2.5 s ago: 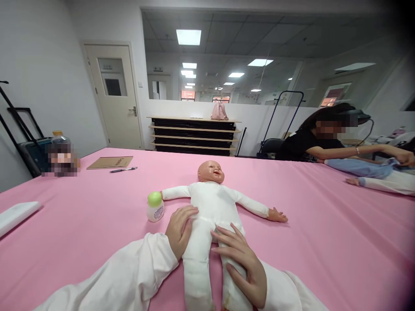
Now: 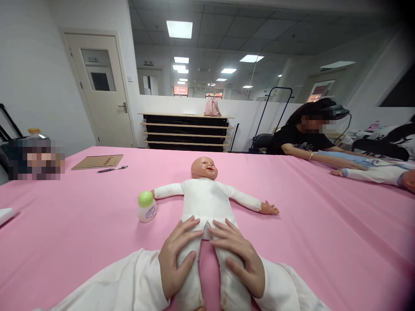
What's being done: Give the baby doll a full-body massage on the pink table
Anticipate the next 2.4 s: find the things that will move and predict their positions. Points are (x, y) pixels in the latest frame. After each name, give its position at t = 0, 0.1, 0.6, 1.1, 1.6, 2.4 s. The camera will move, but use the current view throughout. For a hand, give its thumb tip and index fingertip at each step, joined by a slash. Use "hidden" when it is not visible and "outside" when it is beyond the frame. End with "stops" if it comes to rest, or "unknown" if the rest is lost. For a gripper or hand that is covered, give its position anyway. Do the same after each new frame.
left hand: (197, 250)/(204, 232) (196, 250)/(203, 231) (194, 257)/(206, 261) (202, 268)/(214, 270) (196, 247)/(203, 233) (193, 247)/(201, 238)
right hand: (223, 261)/(211, 246) (224, 272)/(211, 266) (223, 261)/(211, 230) (221, 274)/(210, 272) (221, 254)/(213, 228) (226, 250)/(216, 231)

